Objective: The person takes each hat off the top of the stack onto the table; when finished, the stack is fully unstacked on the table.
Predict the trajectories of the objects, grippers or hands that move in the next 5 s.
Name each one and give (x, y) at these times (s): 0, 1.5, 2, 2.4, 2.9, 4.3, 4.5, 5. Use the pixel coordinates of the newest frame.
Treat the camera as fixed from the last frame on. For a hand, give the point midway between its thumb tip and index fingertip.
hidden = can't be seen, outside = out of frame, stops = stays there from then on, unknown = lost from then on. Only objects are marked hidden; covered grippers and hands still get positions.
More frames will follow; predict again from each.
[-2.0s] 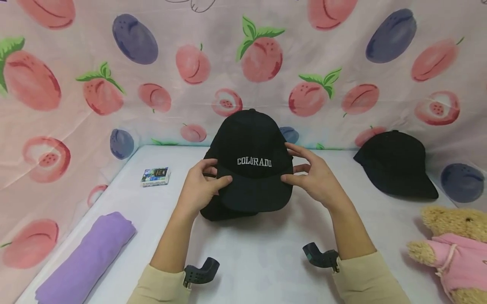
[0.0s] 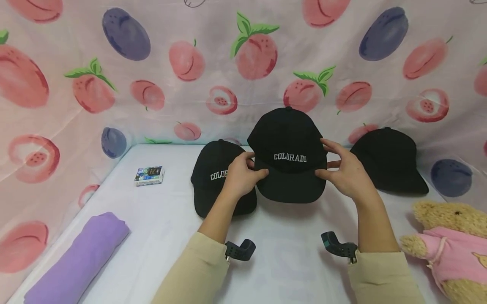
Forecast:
black COLORADO cap: (288, 155) (318, 156) (324, 156) stops
left hand: (262, 162) (296, 167) (304, 168) (307, 167) (311, 170) (316, 173) (315, 175) (313, 171)
right hand: (319, 155) (343, 154) (350, 153) (352, 153) (354, 155) (348, 158) (344, 160) (343, 158)

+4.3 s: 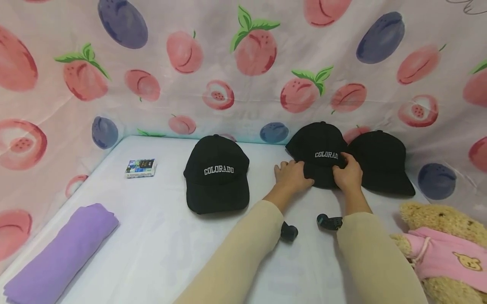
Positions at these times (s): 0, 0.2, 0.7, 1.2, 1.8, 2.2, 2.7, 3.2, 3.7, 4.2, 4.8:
left hand: (309, 172) (308, 174) (307, 170) (304, 168) (297, 165) (294, 166) (286, 162) (271, 152) (253, 144) (240, 142) (208, 144)
right hand: (341, 158) (337, 160) (336, 158) (335, 155) (328, 152) (320, 150) (307, 144) (300, 141) (281, 138) (263, 140) (254, 147)

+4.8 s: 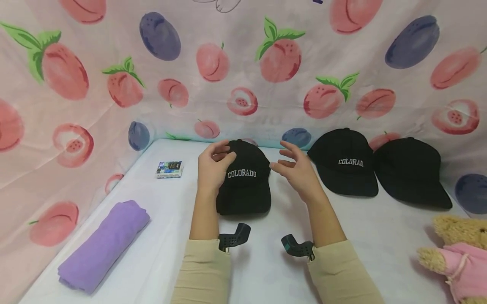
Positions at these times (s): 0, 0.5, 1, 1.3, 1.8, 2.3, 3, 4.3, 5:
black COLORADO cap: (241, 177) (241, 177) (241, 176) (240, 176) (241, 173) (243, 168) (250, 159) (279, 153) (293, 155)
left hand: (233, 148) (220, 167) (220, 175) (220, 175) (221, 171) (223, 164) (229, 154) (258, 151) (272, 153)
right hand: (277, 152) (272, 164) (265, 175) (265, 176) (265, 173) (267, 168) (275, 159) (307, 153) (318, 155)

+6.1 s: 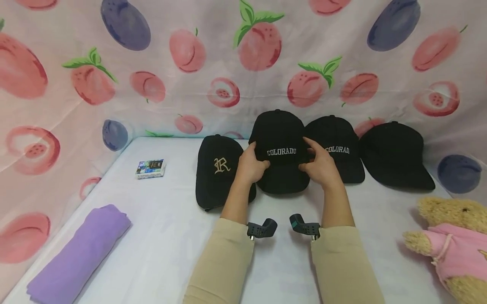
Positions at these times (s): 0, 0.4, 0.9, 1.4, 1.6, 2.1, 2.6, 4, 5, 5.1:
left hand: (262, 150) (258, 151) (261, 152) (261, 152) (263, 152) (269, 153) (272, 153) (271, 149) (228, 145) (224, 145)
right hand: (302, 150) (295, 152) (296, 154) (291, 154) (291, 154) (293, 153) (294, 152) (286, 142) (252, 144) (250, 145)

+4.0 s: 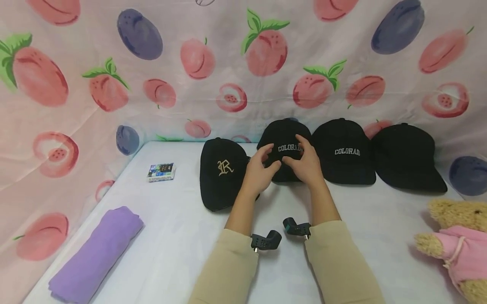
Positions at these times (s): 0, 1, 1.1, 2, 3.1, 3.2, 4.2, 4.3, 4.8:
black cap with gold letter R: (226, 173) (226, 173) (226, 173) (228, 173) (228, 169) (228, 169) (228, 161) (228, 161) (226, 157)
left hand: (277, 152) (236, 148) (232, 148) (208, 163) (212, 167) (211, 166) (212, 158) (211, 158) (210, 153)
right hand: (292, 145) (260, 147) (257, 148) (248, 162) (248, 165) (248, 164) (249, 159) (248, 158) (245, 155)

